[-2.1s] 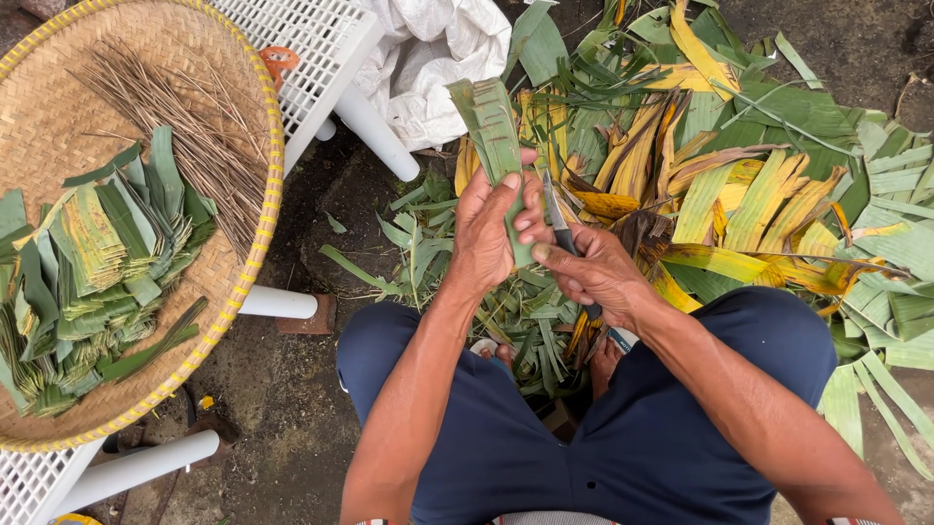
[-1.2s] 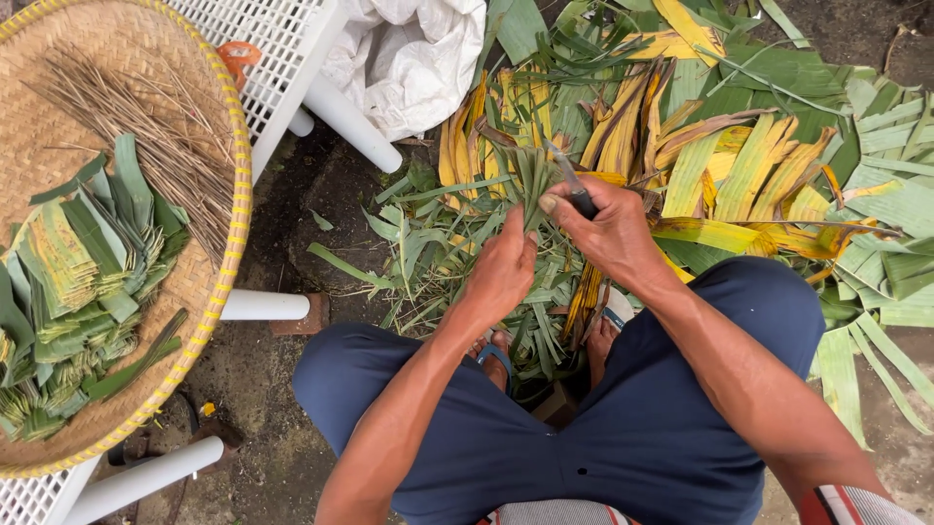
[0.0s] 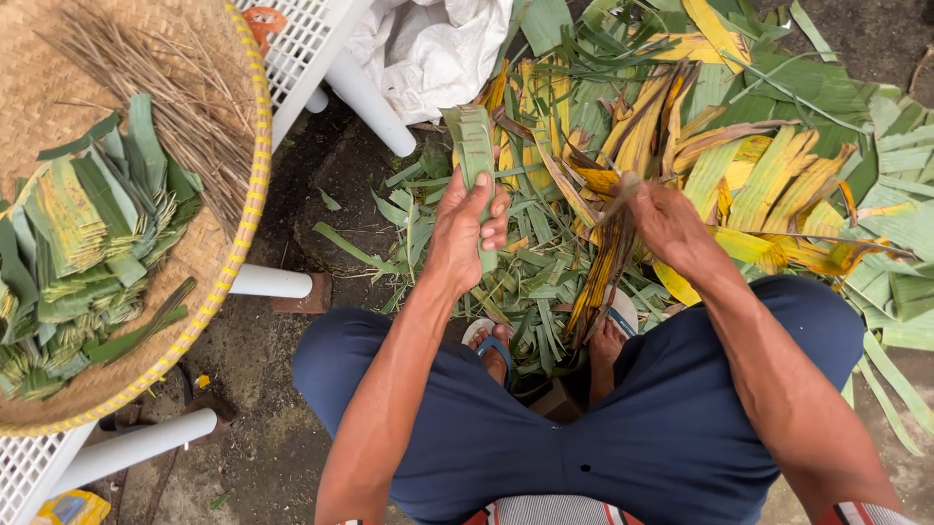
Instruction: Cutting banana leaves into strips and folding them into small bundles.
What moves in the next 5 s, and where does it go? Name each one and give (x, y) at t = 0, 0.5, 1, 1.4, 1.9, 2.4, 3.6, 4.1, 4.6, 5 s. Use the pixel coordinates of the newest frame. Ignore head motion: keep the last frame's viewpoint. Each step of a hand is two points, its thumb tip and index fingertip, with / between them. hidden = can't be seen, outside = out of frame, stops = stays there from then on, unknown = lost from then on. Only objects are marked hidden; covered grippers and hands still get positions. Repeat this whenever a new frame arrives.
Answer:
bundle of green banana leaf strips: (476, 172) (523, 189) (555, 220) (549, 223) (529, 244) (530, 240) (501, 226) (499, 217) (508, 221) (510, 226)
small knife with dark handle: (619, 198) (596, 234) (579, 228) (578, 223) (545, 208) (533, 214) (541, 206) (534, 199) (540, 211) (540, 215)
left hand: (486, 178)/(493, 151) (524, 208)/(538, 185) (544, 239)/(539, 218) (539, 240)/(546, 221) (513, 186)/(557, 227) (544, 223)/(536, 243) (511, 211)/(512, 232) (507, 208)/(511, 229) (518, 217)/(529, 233) (518, 220)/(526, 238)
right hand: (627, 188)/(609, 203) (598, 220)/(567, 208) (593, 224)/(575, 203) (592, 219)/(582, 202) (578, 226)/(544, 193) (572, 228)/(533, 197) (527, 243)/(509, 232) (528, 257)/(509, 241) (543, 227)/(550, 188) (539, 228)/(547, 206)

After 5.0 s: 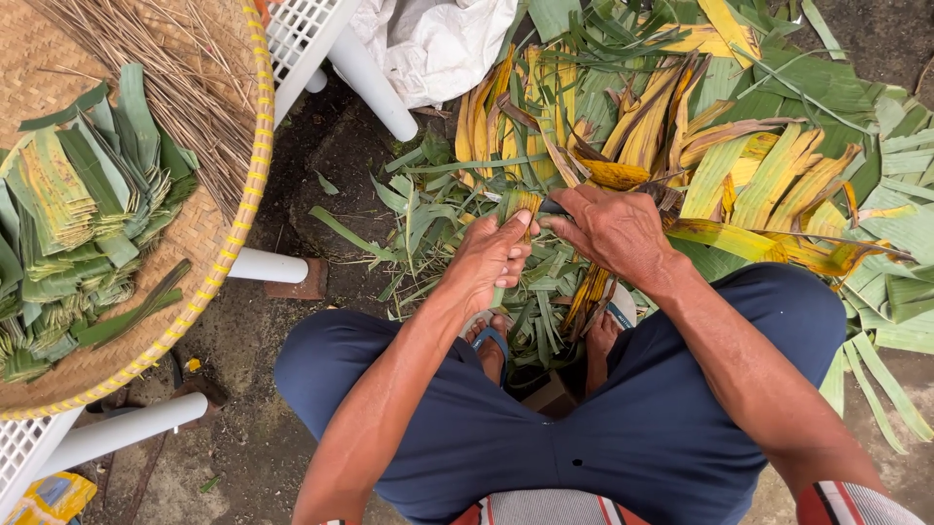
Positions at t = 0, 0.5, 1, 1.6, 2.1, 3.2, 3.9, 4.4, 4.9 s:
bundle of green banana leaf strips: (520, 216) (524, 222) (526, 239) (461, 226) (482, 230) outside hidden hidden hidden
small knife with dark handle: (550, 206) (563, 209) (585, 224) (631, 166) (578, 185) (667, 130) (695, 169) (707, 169) (683, 166)
left hand: (528, 211)/(535, 229) (535, 222)/(537, 242) (533, 257)/(531, 276) (426, 196)/(483, 195) (495, 229)/(506, 201) outside (23, 461)/(105, 469) outside unknown
right hand: (550, 220)/(558, 197) (557, 216)/(593, 219) (591, 216)/(624, 219) (634, 184)/(664, 199) (605, 208)/(578, 194) (661, 149)/(632, 167) (711, 182)/(665, 185) (716, 189)/(665, 192) (673, 169)/(662, 173)

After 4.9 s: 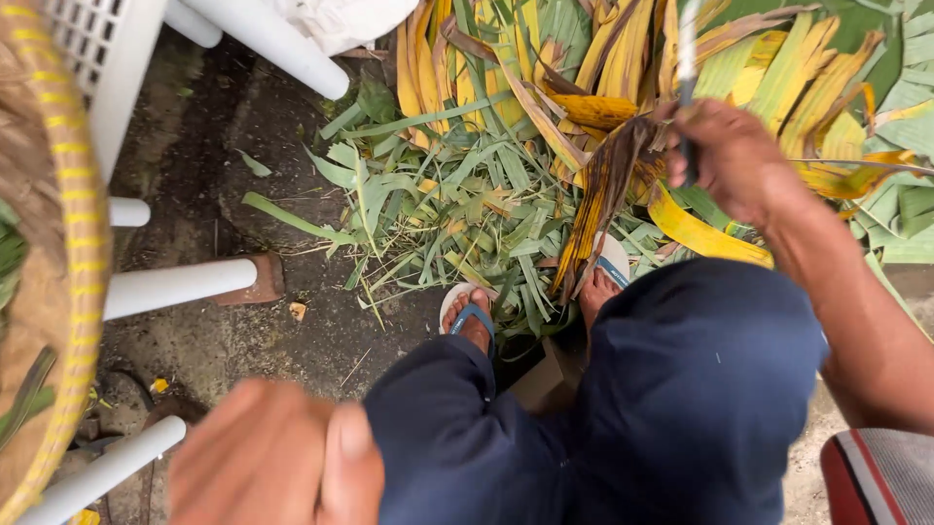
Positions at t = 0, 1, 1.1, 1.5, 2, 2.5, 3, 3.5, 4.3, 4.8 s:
small knife with dark handle: (686, 102) (493, 200) (493, 200) (493, 200) (493, 200) (493, 200) (493, 200) (493, 200) hidden hidden
long tattered yellow banana leaf: (613, 51) (613, 51) (613, 51) (613, 51) (613, 51) (613, 51) (668, 34) outside outside (627, 15)
right hand: (681, 120)/(667, 126) (644, 155)/(699, 107) (629, 162)/(685, 101) (640, 185)/(632, 176) (704, 218)/(715, 206) (626, 121)/(616, 97) (675, 79)/(683, 38) outside outside outside

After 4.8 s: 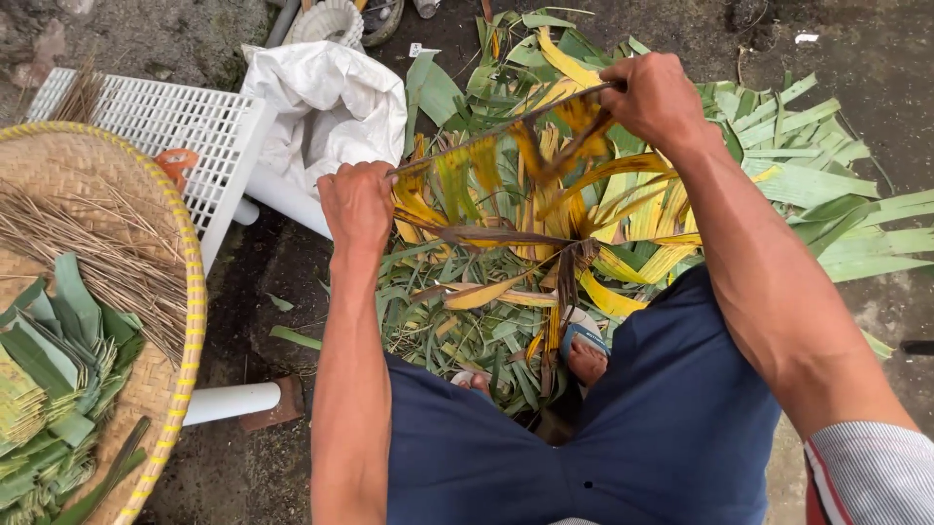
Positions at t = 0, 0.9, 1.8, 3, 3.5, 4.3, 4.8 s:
long tattered yellow banana leaf: (499, 149) (524, 141) (460, 179) (515, 186) (625, 196) (527, 196) (547, 205)
left hand: (375, 175)/(385, 205) (401, 163)/(394, 151) (332, 165)/(323, 144) (308, 189)/(291, 190) (422, 181)/(387, 189) (361, 252)/(351, 257) (450, 283)/(440, 292)
right hand: (605, 96)/(603, 85) (650, 81)/(662, 87) (593, 173)/(593, 171) (778, 115)/(763, 113) (922, 79)/(889, 75) (692, 247)/(679, 245) (671, 246)/(673, 247)

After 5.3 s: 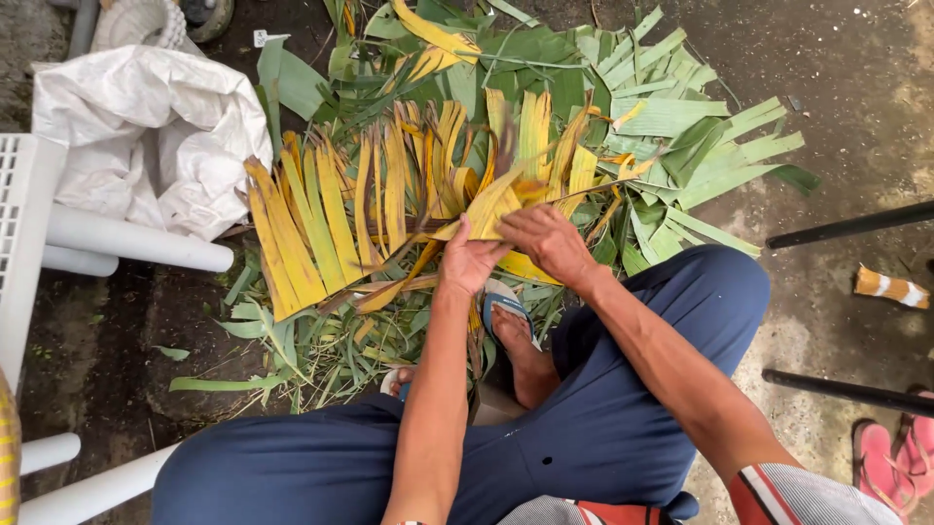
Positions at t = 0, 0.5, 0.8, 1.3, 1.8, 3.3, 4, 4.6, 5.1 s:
bunch of yellow banana leaf strips: (490, 209) (419, 203) (391, 229) (386, 239) (407, 240) (370, 245) (355, 247) (381, 239) (396, 238)
left hand: (458, 212)/(496, 211) (385, 224)/(398, 203) (375, 252)/(360, 231) (375, 271)/(358, 252) (383, 267)/(378, 250) (373, 272)/(358, 257) (360, 273)/(344, 257) (382, 267)/(363, 251) (394, 270)/(380, 254)
right hand: (509, 236)/(495, 222) (479, 224)/(500, 206) (430, 226)/(437, 237) (424, 263)/(428, 242) (464, 188)/(450, 211) (420, 224)/(429, 245) (421, 231)/(421, 244) (432, 249)/(431, 230) (421, 258)/(425, 235)

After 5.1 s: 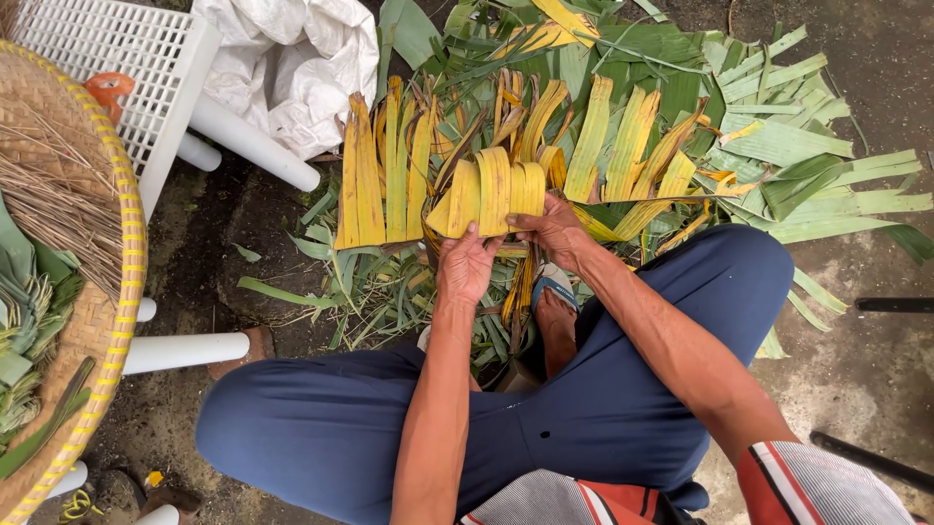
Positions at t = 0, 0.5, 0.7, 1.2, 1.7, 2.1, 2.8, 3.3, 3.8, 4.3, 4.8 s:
left hand: (476, 225)/(466, 207) (480, 230)/(469, 212) (481, 229)/(468, 209) (479, 233)/(465, 215) (476, 235)/(463, 218) (474, 233)/(461, 216) (478, 231)/(462, 212) (498, 233)/(479, 210) (482, 225)/(465, 213) (487, 233)/(468, 214) (490, 228)/(469, 208)
right hand: (504, 220)/(513, 200) (515, 203)/(520, 183) (517, 203)/(521, 182) (519, 201)/(522, 183) (529, 192)/(524, 179) (557, 165)/(529, 168) (511, 211)/(510, 189) (504, 215)/(509, 199) (503, 212)/(511, 199) (503, 212)/(511, 200) (515, 200)/(523, 194)

